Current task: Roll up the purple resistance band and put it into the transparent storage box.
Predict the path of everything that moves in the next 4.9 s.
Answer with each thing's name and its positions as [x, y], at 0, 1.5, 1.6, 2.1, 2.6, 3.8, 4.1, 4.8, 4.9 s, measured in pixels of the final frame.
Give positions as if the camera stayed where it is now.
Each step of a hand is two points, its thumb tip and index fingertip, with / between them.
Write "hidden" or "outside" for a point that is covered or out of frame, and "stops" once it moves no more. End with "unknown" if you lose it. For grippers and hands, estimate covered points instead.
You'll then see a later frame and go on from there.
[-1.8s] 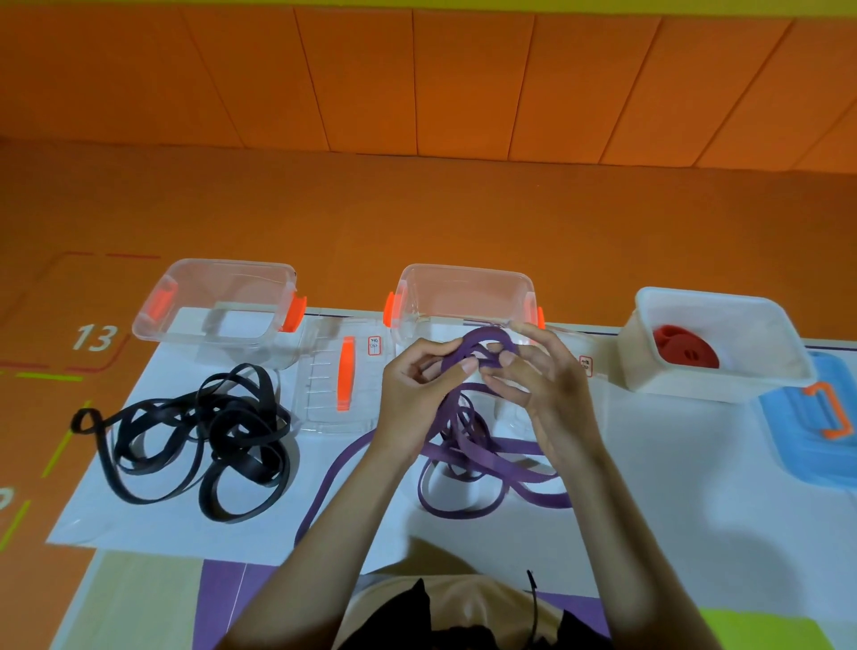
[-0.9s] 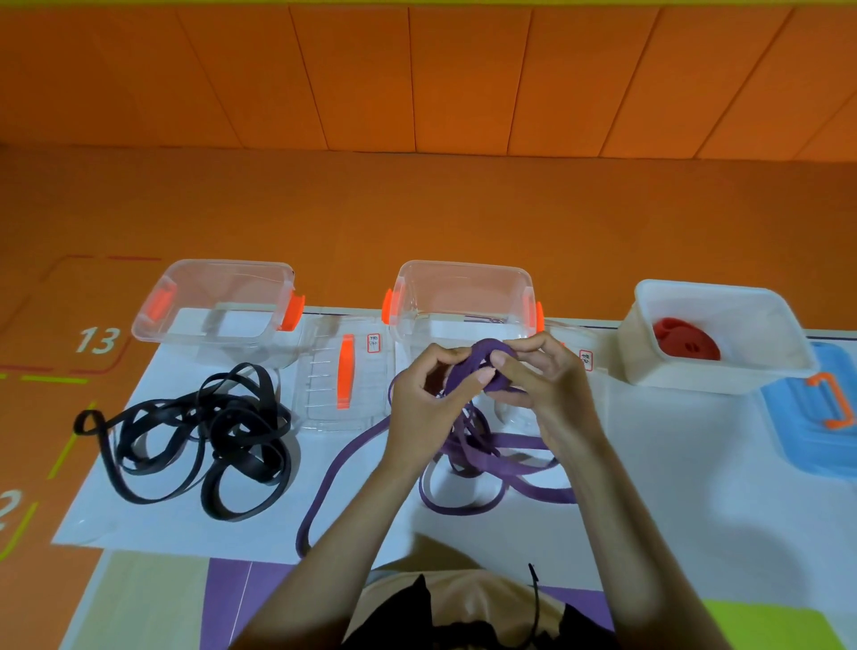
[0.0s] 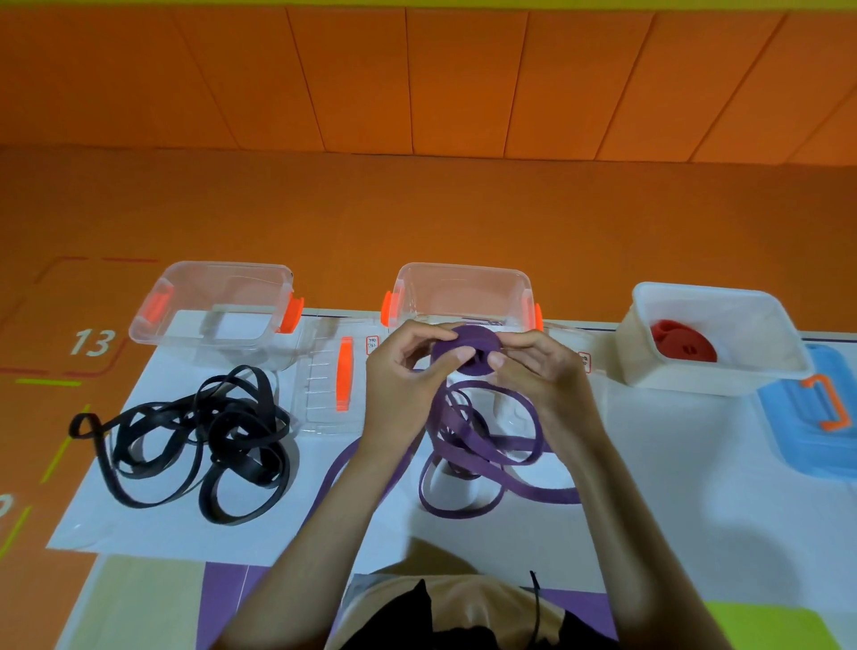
purple resistance band: [469, 351] [492, 358] [487, 361] [504, 354] [511, 367] [476, 349] [471, 357] [495, 304] [500, 274]
left hand: [467, 346]/[455, 331] [479, 378]/[467, 346] [473, 371]/[465, 338] [485, 362]/[473, 322] [496, 373]/[499, 336] [471, 345]/[468, 309] [462, 346]/[450, 328] [464, 318]/[458, 264] [471, 288]/[456, 235]
right hand: [489, 357]/[495, 343] [511, 362]/[506, 346] [503, 373]/[499, 356] [523, 365]/[512, 351] [519, 376]/[519, 356] [496, 356]/[501, 346] [489, 355]/[492, 329] [527, 278]/[529, 259] [543, 243]/[545, 223]

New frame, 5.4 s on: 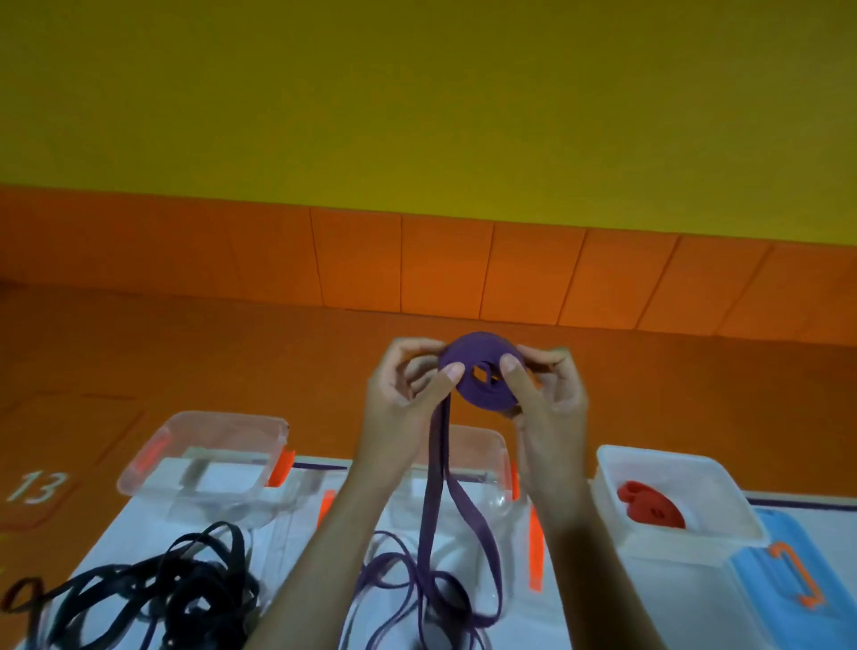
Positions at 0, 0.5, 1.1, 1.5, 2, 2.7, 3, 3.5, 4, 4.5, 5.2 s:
purple resistance band: [482, 370] [429, 420] [443, 503] [515, 488] [491, 509] [456, 495] [475, 462] [511, 462] [472, 505] [445, 531] [448, 527]
left hand: [459, 363]/[446, 344] [415, 413]/[417, 374] [438, 486]/[420, 474] [503, 487]/[494, 456] [483, 493]/[469, 473] [450, 487]/[452, 462] [471, 445]/[467, 429] [492, 441]/[491, 424] [456, 496]/[450, 463] [425, 522]/[422, 479] [440, 518]/[429, 478]
right hand: [506, 354]/[519, 352] [448, 412]/[466, 384] [463, 488]/[480, 489] [543, 479]/[550, 481] [503, 490]/[525, 498] [472, 479]/[484, 469] [492, 441]/[511, 445] [522, 438]/[541, 426] [487, 472]/[499, 466] [452, 499]/[461, 482] [445, 497]/[474, 492]

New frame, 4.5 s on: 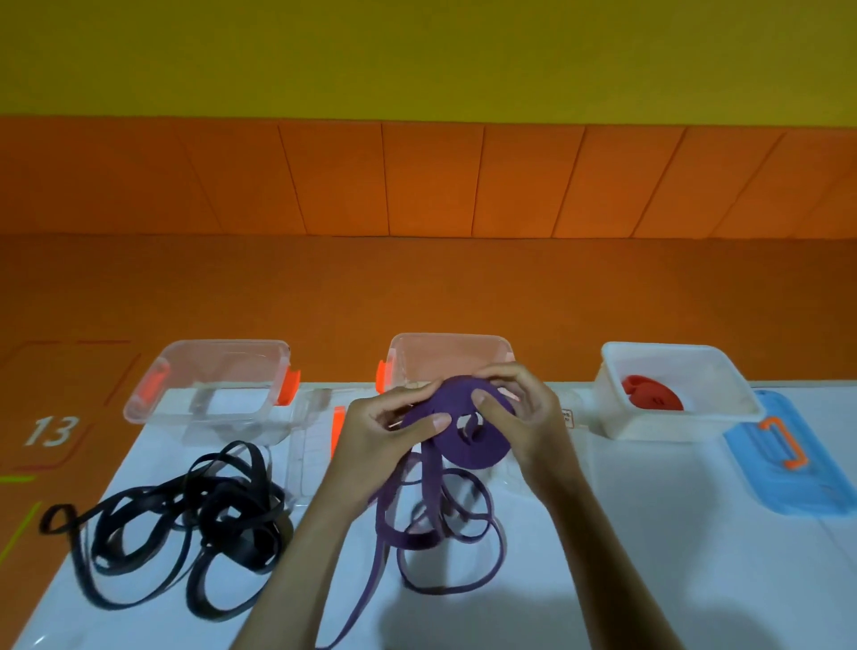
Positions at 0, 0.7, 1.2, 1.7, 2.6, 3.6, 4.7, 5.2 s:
purple resistance band: [467, 421] [471, 415] [458, 427] [490, 394] [534, 397] [473, 442] [454, 416] [467, 409]
left hand: [446, 414]/[439, 374] [462, 409]/[447, 371] [462, 422]/[436, 373] [411, 437]/[426, 432] [348, 436]/[363, 429] [450, 416]/[449, 391] [433, 418]/[427, 376] [437, 400]/[427, 375]
right hand: [472, 391]/[481, 373] [465, 388]/[497, 379] [464, 397]/[465, 371] [507, 362]/[511, 342] [561, 372]/[566, 361] [466, 421]/[465, 398] [461, 389]/[469, 363] [479, 389]/[503, 379]

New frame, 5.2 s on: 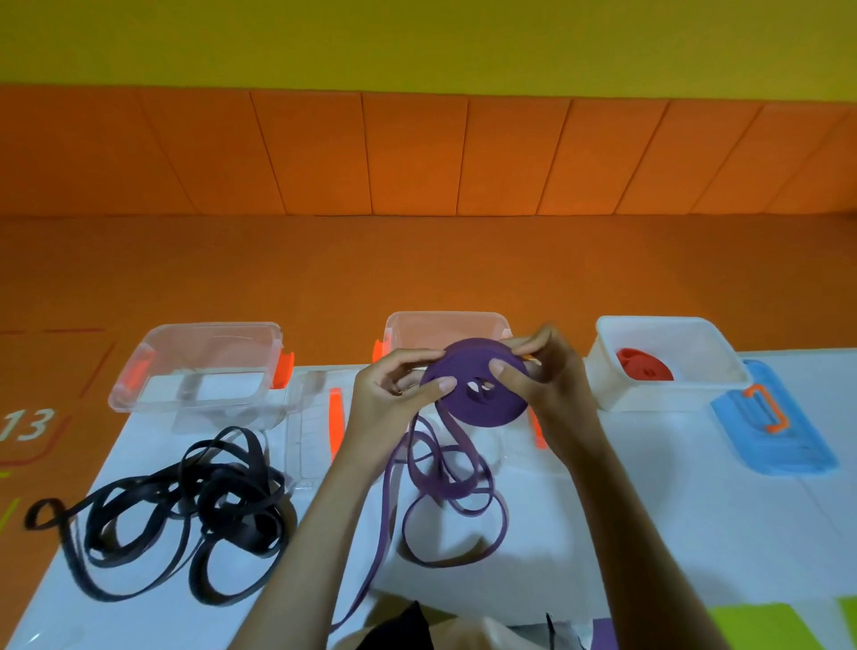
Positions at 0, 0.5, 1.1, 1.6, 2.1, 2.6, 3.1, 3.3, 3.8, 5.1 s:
purple resistance band: [481, 383] [465, 396] [458, 426] [467, 430] [461, 442] [469, 437] [468, 372] [457, 351] [452, 347] [450, 387]
left hand: [450, 376]/[438, 351] [441, 390]/[429, 357] [439, 409]/[427, 389] [444, 415]/[431, 396] [431, 431]/[419, 409] [434, 427]/[415, 407] [438, 378]/[423, 365] [428, 351]/[410, 345] [437, 336]/[425, 330] [433, 377]/[425, 387]
right hand: [495, 362]/[517, 353] [467, 384]/[487, 354] [454, 400]/[478, 376] [463, 407]/[482, 385] [453, 411]/[460, 393] [474, 406]/[477, 385] [476, 349]/[487, 342] [468, 336]/[478, 331] [466, 348]/[476, 346] [461, 381]/[469, 379]

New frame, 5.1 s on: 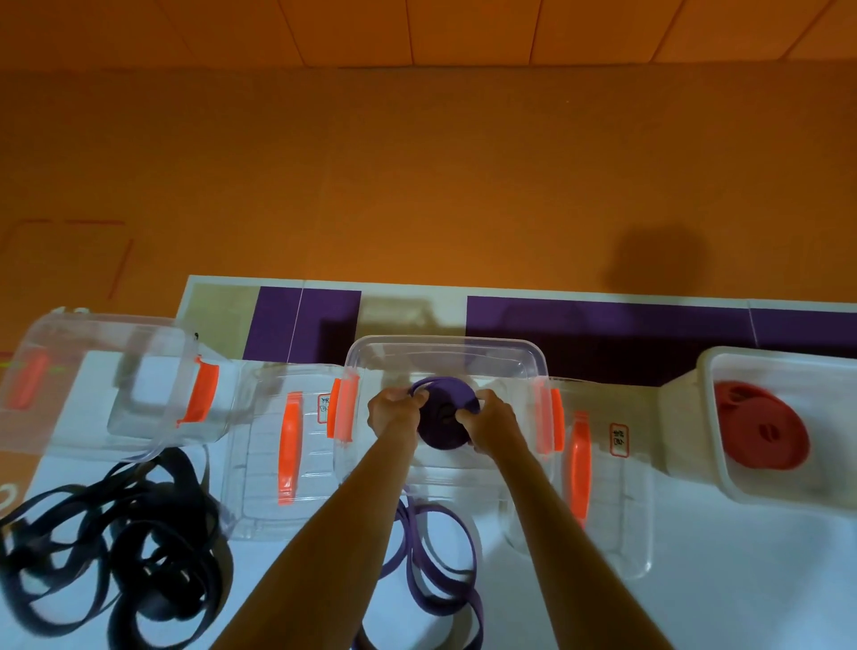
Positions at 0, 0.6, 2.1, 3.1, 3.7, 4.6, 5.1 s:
purple resistance band: [428, 576] [428, 576] [392, 542] [307, 630] [378, 642] outside outside
left hand: [425, 390]/[414, 399] [423, 386]/[415, 390] outside/[272, 630] outside outside outside outside
right hand: [459, 411]/[475, 399] [462, 413]/[472, 398] outside/[454, 614] outside outside outside outside

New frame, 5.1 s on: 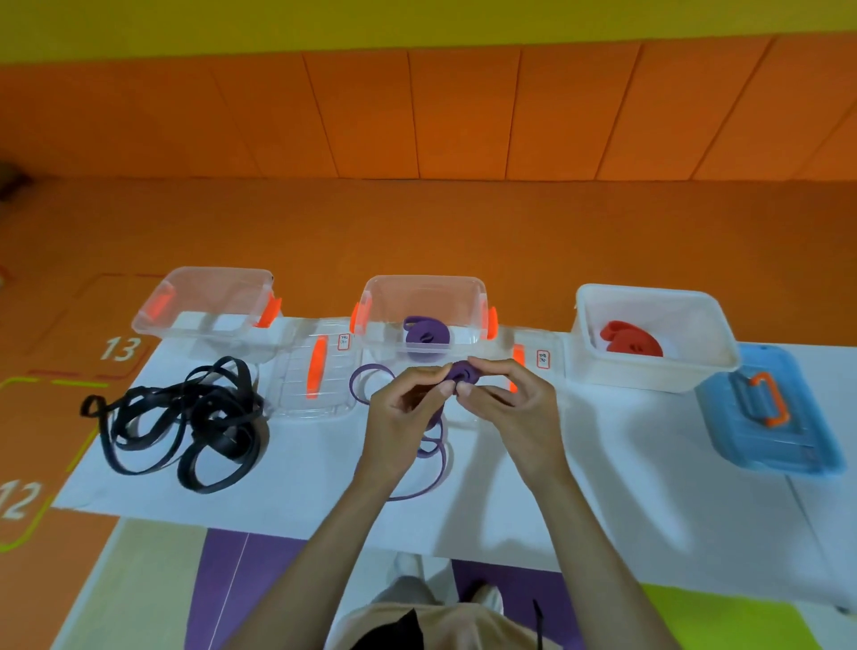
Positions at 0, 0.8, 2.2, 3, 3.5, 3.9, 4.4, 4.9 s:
purple resistance band: [447, 395] [389, 356] [366, 327] [338, 309] [341, 308] [350, 305] stops
left hand: [447, 379]/[451, 364] [387, 343]/[382, 334] [364, 315]/[361, 308] [334, 284]/[326, 272] [335, 299]/[341, 273] [341, 299]/[341, 283] stops
right hand: [462, 383]/[469, 362] [405, 328]/[417, 325] [381, 317]/[389, 309] [354, 314]/[371, 309] [357, 299]/[357, 293] [360, 294]/[367, 280] [349, 305]/[356, 287] [362, 294]/[369, 286]

